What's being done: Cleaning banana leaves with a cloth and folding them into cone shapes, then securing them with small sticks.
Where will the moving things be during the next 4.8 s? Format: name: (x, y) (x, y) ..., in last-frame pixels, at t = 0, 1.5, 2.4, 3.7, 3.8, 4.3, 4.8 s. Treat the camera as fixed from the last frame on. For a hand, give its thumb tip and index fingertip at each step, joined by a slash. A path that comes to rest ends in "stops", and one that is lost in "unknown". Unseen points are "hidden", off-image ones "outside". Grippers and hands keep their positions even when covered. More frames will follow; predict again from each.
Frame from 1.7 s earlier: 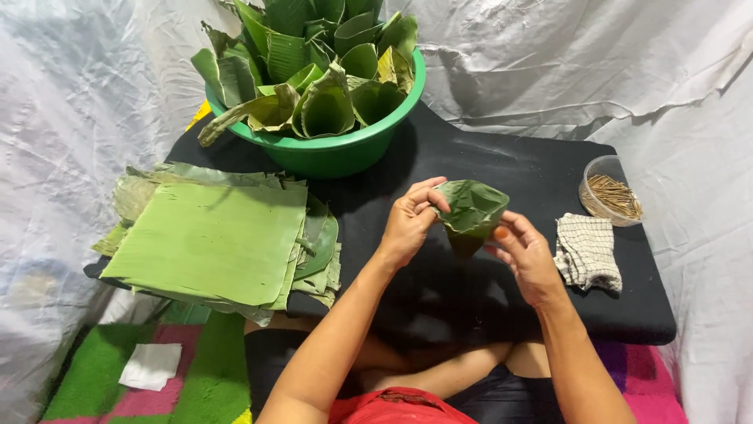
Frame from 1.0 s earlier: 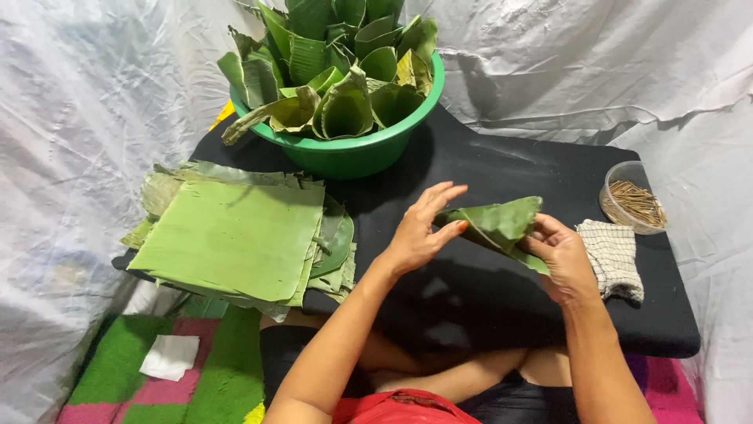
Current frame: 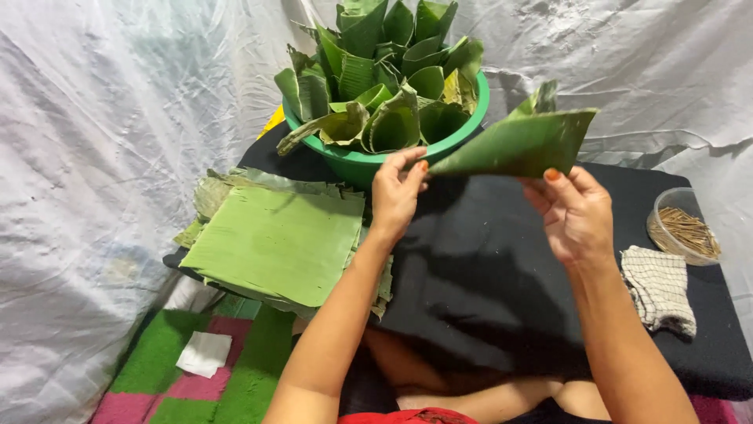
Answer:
banana leaf cone: (526, 144) (418, 44) (403, 66) (374, 70) stops
flat rectangular banana leaf: (278, 244) (278, 244) (278, 244) (284, 234) (283, 236) (284, 231) (341, 229)
left hand: (424, 164)/(426, 151) (344, 80)/(348, 61) (368, 82)/(368, 67) (238, 241)/(212, 218) (237, 243)/(207, 219) (216, 235)/(217, 221) (265, 242)/(264, 220)
right hand: (553, 173)/(553, 171) (436, 69)/(447, 77) (420, 84)/(423, 79) (347, 218)/(347, 189) (351, 218)/(345, 186) (350, 206)/(370, 176) (411, 215)/(412, 211)

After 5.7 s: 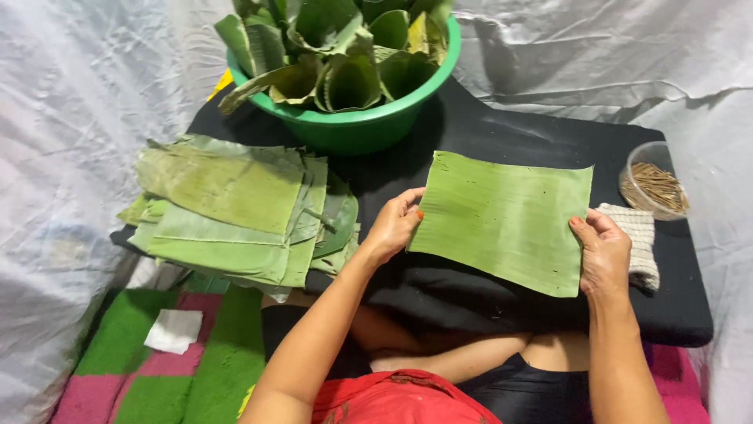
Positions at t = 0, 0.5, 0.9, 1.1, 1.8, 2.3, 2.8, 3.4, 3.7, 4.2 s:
white checkered cloth: (634, 241) (634, 236) (613, 221) (546, 202) (558, 217) (466, 187) (548, 184) (547, 182) (493, 195) (557, 218)
left hand: (423, 215)/(434, 193) (437, 216)/(434, 187) (440, 222)/(447, 214) (441, 222)/(448, 215) (441, 228)/(449, 214) (440, 227)/(448, 213) (437, 226)/(446, 213) (436, 225)/(447, 212) (436, 221)/(443, 205) (435, 226)/(443, 207)
right hand: (575, 223)/(576, 213) (608, 235)/(608, 221) (621, 243)/(623, 218) (561, 234)/(559, 203) (557, 247)/(547, 225) (474, 214)/(458, 196) (548, 213)/(540, 190) (546, 208)/(536, 188) (502, 225)/(488, 203) (553, 247)/(547, 222)

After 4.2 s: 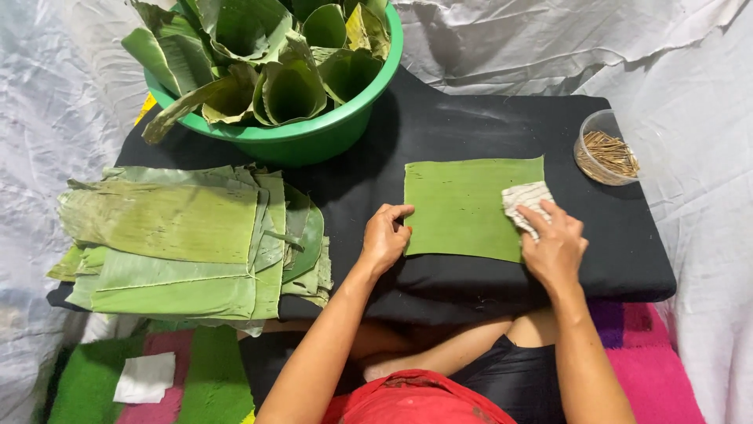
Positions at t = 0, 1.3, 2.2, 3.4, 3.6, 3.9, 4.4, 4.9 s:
white checkered cloth: (527, 206) (445, 183) (458, 184) (489, 209) (489, 209) (489, 209) (489, 209) (499, 201)
left hand: (408, 232)/(413, 210) (408, 234)/(412, 216) (406, 232)/(410, 214) (407, 233)/(413, 213) (408, 233)/(414, 214) (412, 233)/(418, 213) (472, 232)/(478, 201) (518, 232)/(532, 219)
right hand: (527, 237)/(518, 212) (455, 211)/(441, 193) (468, 210)/(451, 193) (541, 189)/(557, 167) (548, 221)/(563, 192) (546, 237)/(551, 212) (559, 242)/(570, 208) (566, 240)/(575, 209)

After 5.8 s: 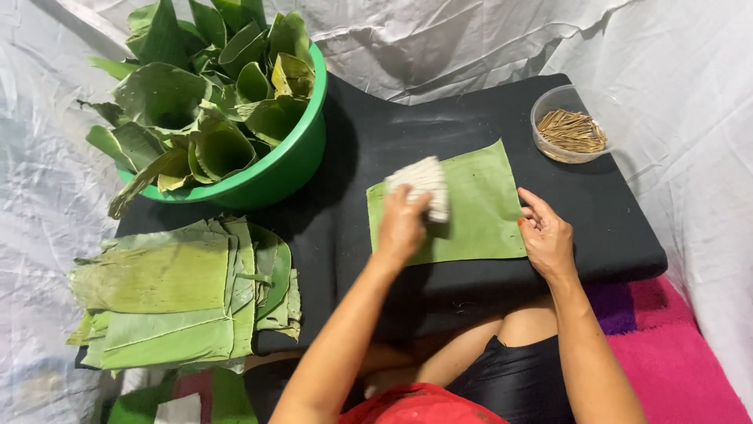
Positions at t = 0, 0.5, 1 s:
white checkered cloth: (420, 188) (423, 205) (488, 213)
left hand: (416, 214)/(431, 198) (422, 229)/(432, 222) (484, 239)/(496, 231)

